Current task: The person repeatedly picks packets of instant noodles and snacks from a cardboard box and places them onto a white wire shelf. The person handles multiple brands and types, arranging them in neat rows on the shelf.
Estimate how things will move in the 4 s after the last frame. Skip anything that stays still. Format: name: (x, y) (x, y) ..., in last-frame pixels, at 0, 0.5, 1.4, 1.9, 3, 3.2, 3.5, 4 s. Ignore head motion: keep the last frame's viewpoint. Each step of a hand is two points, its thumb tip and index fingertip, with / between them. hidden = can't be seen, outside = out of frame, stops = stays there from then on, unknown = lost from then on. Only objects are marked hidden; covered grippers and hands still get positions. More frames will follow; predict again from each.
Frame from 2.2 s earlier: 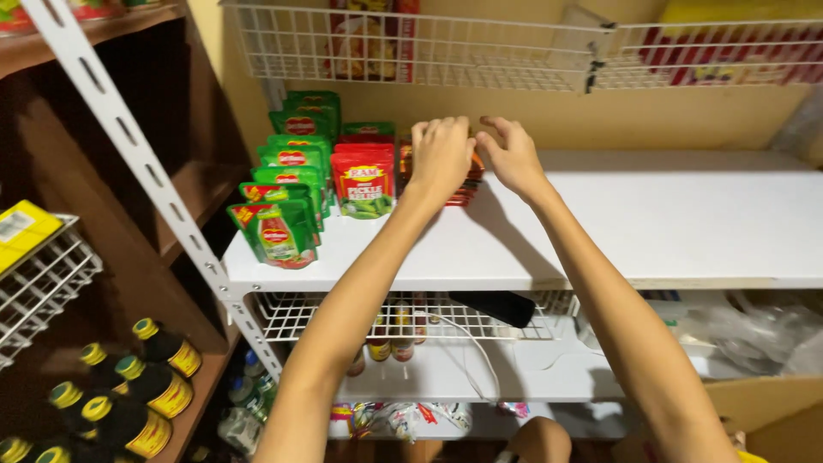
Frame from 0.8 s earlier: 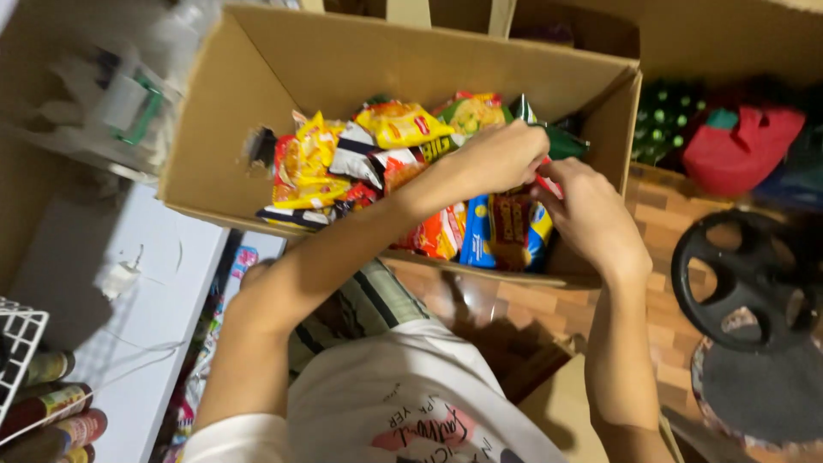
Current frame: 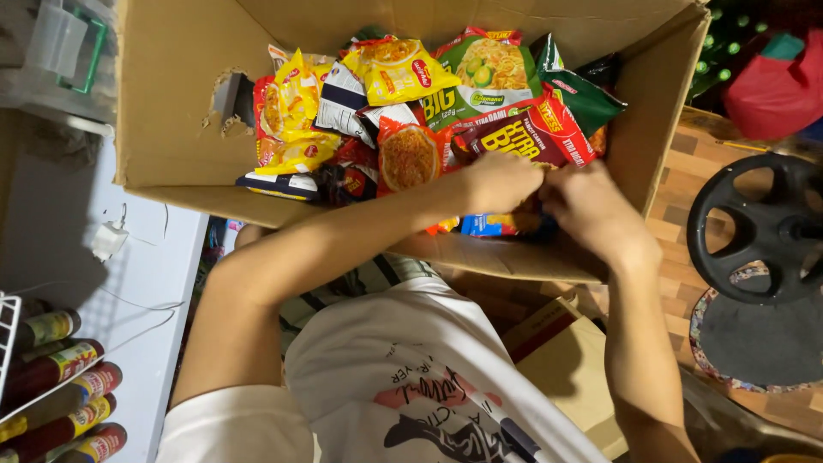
blue and yellow Golden Crunch packet: (502, 219) (497, 142) (128, 414) hidden outside hidden hidden hidden
left hand: (517, 191)/(519, 187) (431, 182)/(425, 136) (84, 448)/(87, 441) outside outside outside outside (390, 171)/(383, 160)
right hand: (552, 210)/(549, 201) (538, 146)/(569, 127) (191, 303)/(196, 316) outside outside unknown

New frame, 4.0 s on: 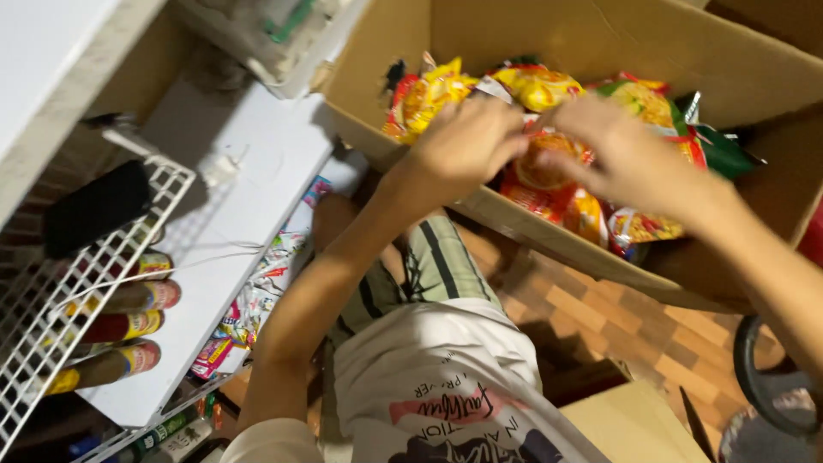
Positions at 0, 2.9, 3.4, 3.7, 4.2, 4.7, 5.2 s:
maroon Xtra Big noodle packet: (656, 206) (656, 206) (645, 207) (632, 195) (615, 113) (453, 220) (392, 246)
green Xtra Big noodle packet: (639, 103) hidden (582, 114) (595, 130) (582, 129) (570, 127) (570, 127)

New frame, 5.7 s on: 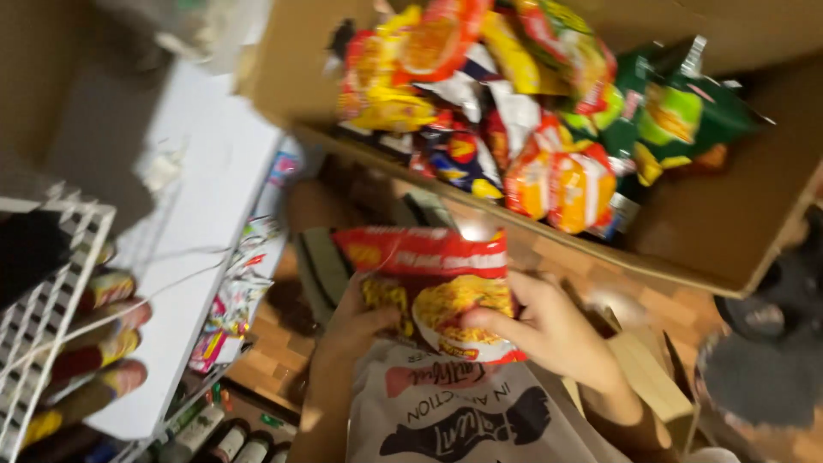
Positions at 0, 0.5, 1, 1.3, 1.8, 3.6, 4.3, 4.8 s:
maroon Xtra Big noodle packet: (431, 293) (450, 294) (430, 303) (356, 307) (366, 183) hidden outside outside
left hand: (394, 310)/(387, 259) (404, 287)/(398, 260) (362, 312)/(365, 289) (279, 326)/(283, 302) (118, 156)/(61, 137) (300, 285)/(303, 277) outside outside
right hand: (469, 320)/(463, 283) (480, 322)/(471, 283) (444, 322)/(433, 285) (345, 376)/(331, 312) (348, 215)/(353, 175) unknown

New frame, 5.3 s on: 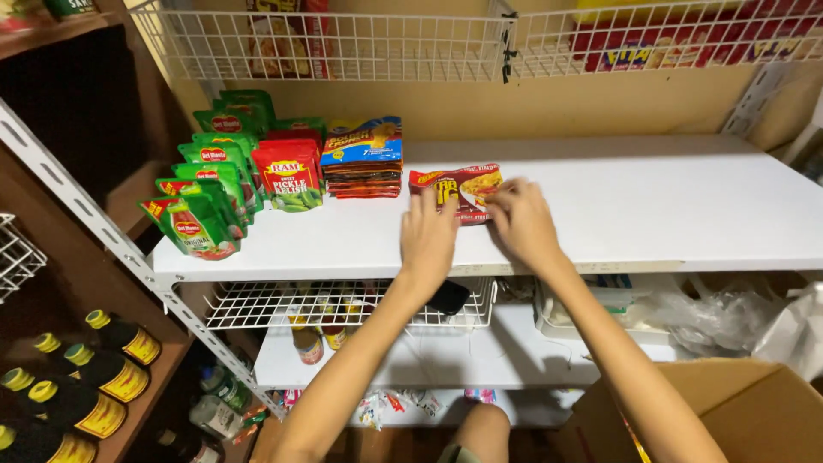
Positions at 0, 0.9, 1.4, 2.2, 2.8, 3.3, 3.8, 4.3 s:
maroon Xtra Big noodle packet: (457, 193) (451, 158) (401, 179) stops
green Xtra Big noodle packet: outside outside outside outside outside (650, 419) (565, 383) (501, 282)
left hand: (456, 220)/(447, 202) (451, 195)/(447, 163) (644, 307)/(646, 300) outside (734, 435)/outside (610, 378)/(618, 366) (545, 340)/(533, 330) (463, 322)/(437, 264)
right hand: (494, 203)/(497, 193) (489, 185)/(484, 158) (659, 321)/(667, 303) outside outside outside/(733, 434) (602, 394)/(581, 373) (533, 269)/(526, 258)

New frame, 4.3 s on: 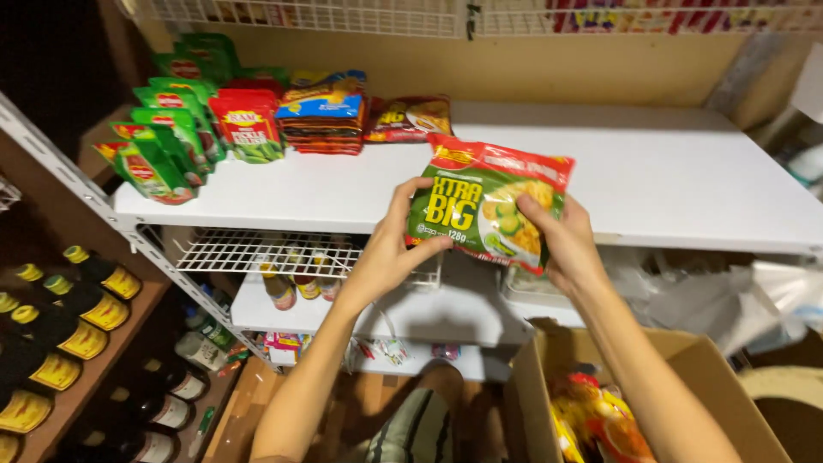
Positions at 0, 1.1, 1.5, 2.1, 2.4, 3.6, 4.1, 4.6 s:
green Xtra Big noodle packet: (489, 203) (496, 116) (498, 114) (495, 112) (489, 111) hidden hidden hidden
orange Pancit Canton packet: (624, 440) (624, 440) (624, 440) (624, 440) (624, 440) (624, 440) (659, 416) (735, 458)
left hand: (446, 235)/(428, 179) (471, 129)/(470, 120) (452, 137)/(454, 107) (433, 143)/(448, 106) (468, 141)/(480, 113) outside outside/(632, 458) (668, 449)/(702, 459)
right hand: (524, 198)/(520, 189) (517, 121)/(529, 111) (485, 138)/(492, 110) (476, 146)/(481, 114) (482, 157)/(490, 116) outside outside outside

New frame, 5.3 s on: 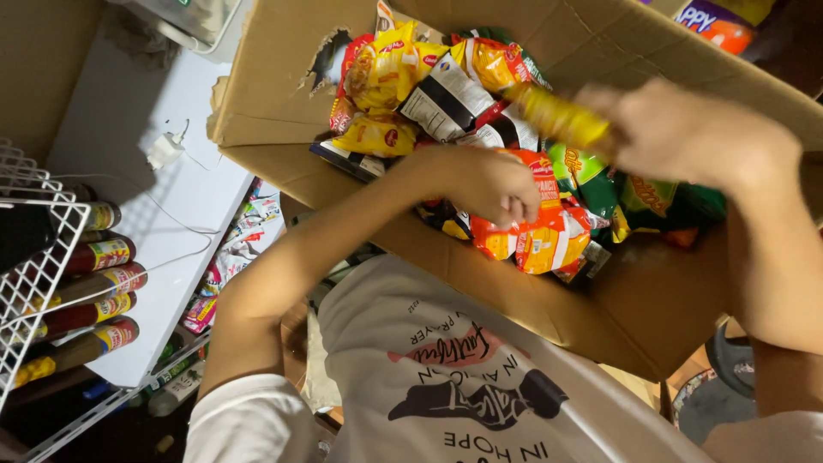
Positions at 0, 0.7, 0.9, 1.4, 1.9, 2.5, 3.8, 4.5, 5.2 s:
orange Pancit Canton packet: (530, 183) (510, 218) (510, 218) (510, 218) (510, 218) (510, 218) hidden hidden hidden
orange Pancit Canton packet: (495, 63) (505, 90) (514, 98) (419, 174) (479, 162) (429, 212) outside outside outside
yellow Lucky Me noodle packet: (559, 118) (552, 163) (552, 163) (559, 127) (531, 98) (555, 111) hidden hidden hidden
dark green Lucky Me noodle packet: (489, 36) (442, 45) (430, 48) (481, 137) (481, 67) (481, 67) hidden hidden hidden
left hand: (505, 210)/(516, 215) (495, 78)/(503, 74) (520, 76)/(520, 64) (463, 214)/(480, 190) (460, 219)/(476, 204) (471, 270)/(481, 259) outside outside outside
right hand: (596, 142)/(594, 123) (576, 138)/(582, 97) (593, 130)/(602, 95) (556, 228)/(530, 133) (552, 170)/(525, 109) (477, 180)/(473, 133) outside outside outside

